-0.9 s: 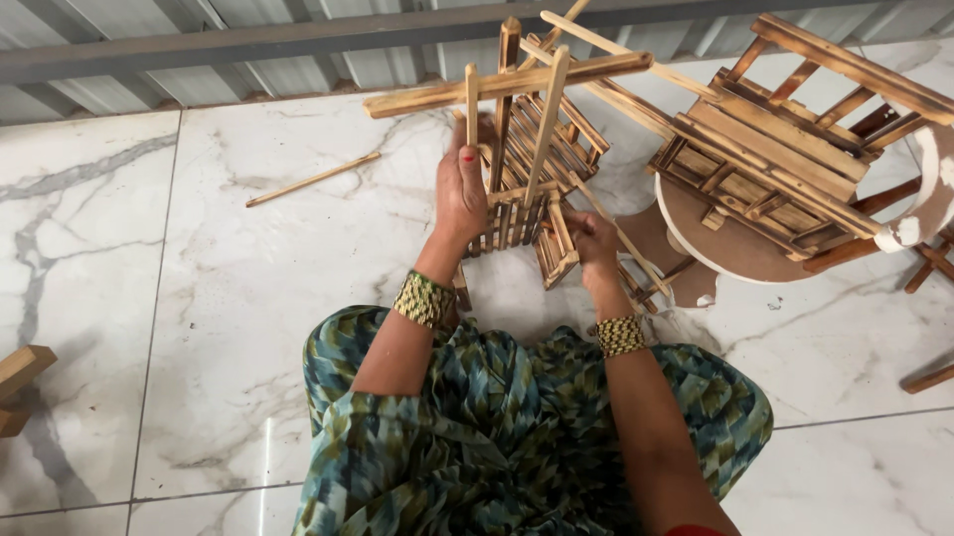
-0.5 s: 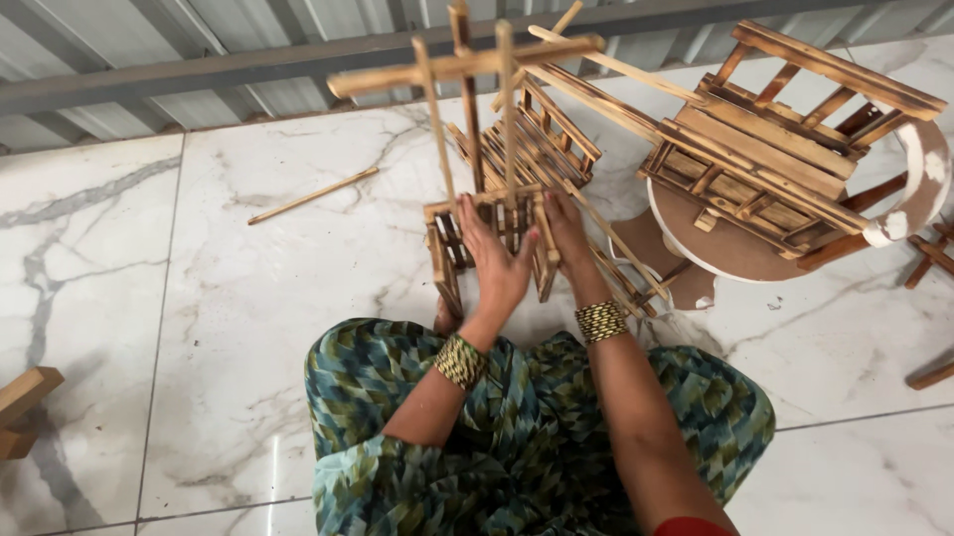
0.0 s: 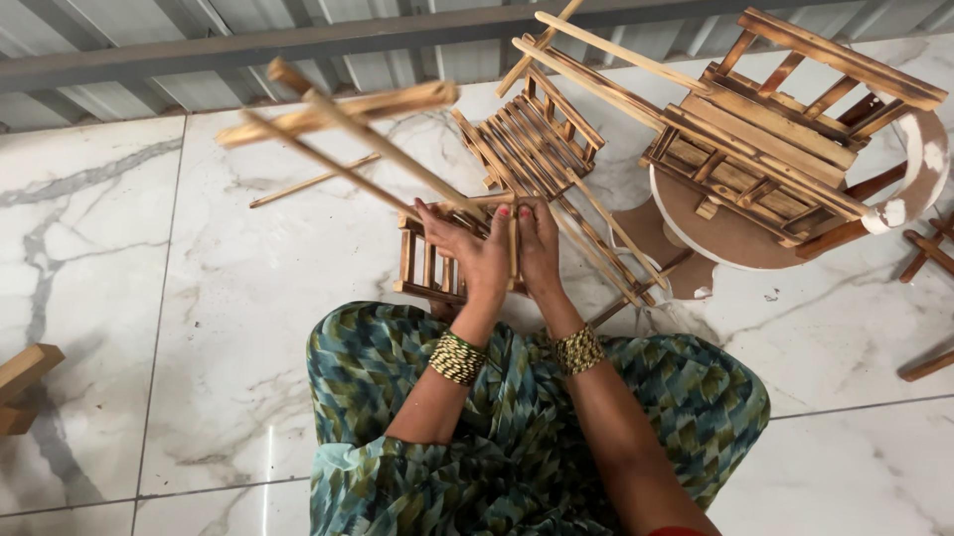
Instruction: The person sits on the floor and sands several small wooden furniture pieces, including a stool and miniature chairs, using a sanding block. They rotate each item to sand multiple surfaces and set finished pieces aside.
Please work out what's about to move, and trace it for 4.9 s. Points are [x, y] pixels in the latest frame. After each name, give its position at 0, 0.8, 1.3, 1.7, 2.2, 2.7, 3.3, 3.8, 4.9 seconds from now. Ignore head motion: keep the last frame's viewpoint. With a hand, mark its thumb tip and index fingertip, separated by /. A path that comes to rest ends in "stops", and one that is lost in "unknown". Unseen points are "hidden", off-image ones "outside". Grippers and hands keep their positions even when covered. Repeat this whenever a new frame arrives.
miniature slatted wooden cart with long poles: [455, 223] [439, 211] [451, 234] [443, 234] [438, 241] [438, 242] [447, 263] [432, 223] [441, 218]
small orange sandpaper piece: hidden hidden [495, 170] [501, 193] [500, 200] [497, 234] [508, 216] [499, 196] [535, 186]
left hand: [509, 211]/[420, 196] [456, 218]/[459, 198] [489, 248]/[488, 231] [468, 246]/[469, 229] [453, 249]/[457, 236] [456, 251]/[459, 238] [474, 267]/[475, 252] [438, 225]/[442, 219] [382, 170]/[412, 183]
right hand: [525, 208]/[514, 211] [493, 225]/[485, 200] [508, 177]/[494, 165] [517, 183]/[505, 174] [511, 198]/[508, 183] [499, 224]/[495, 219] [515, 207]/[511, 195] [513, 191]/[508, 187] [544, 171]/[523, 169]

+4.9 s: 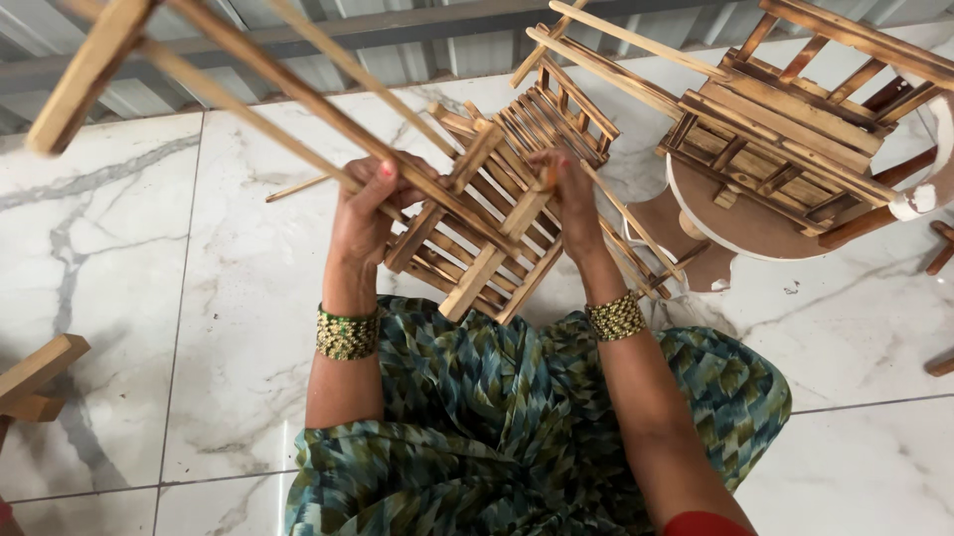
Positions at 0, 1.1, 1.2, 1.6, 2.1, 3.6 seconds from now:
miniature slatted wooden cart with long poles: [455, 208] [444, 181] [444, 182] [439, 204] [435, 210] [411, 193]
small orange sandpaper piece: [549, 176] [536, 188] [534, 191] [525, 204] [512, 222] hidden
left hand: [396, 158]/[425, 172] [459, 205]/[353, 181] [455, 206]/[349, 183] [446, 225]/[360, 192] [448, 229]/[360, 185] [404, 218]/[312, 174]
right hand: [558, 160]/[537, 158] [542, 188]/[531, 172] [538, 191]/[537, 175] [538, 186]/[534, 155] [520, 190]/[506, 184] [514, 244]/[509, 243]

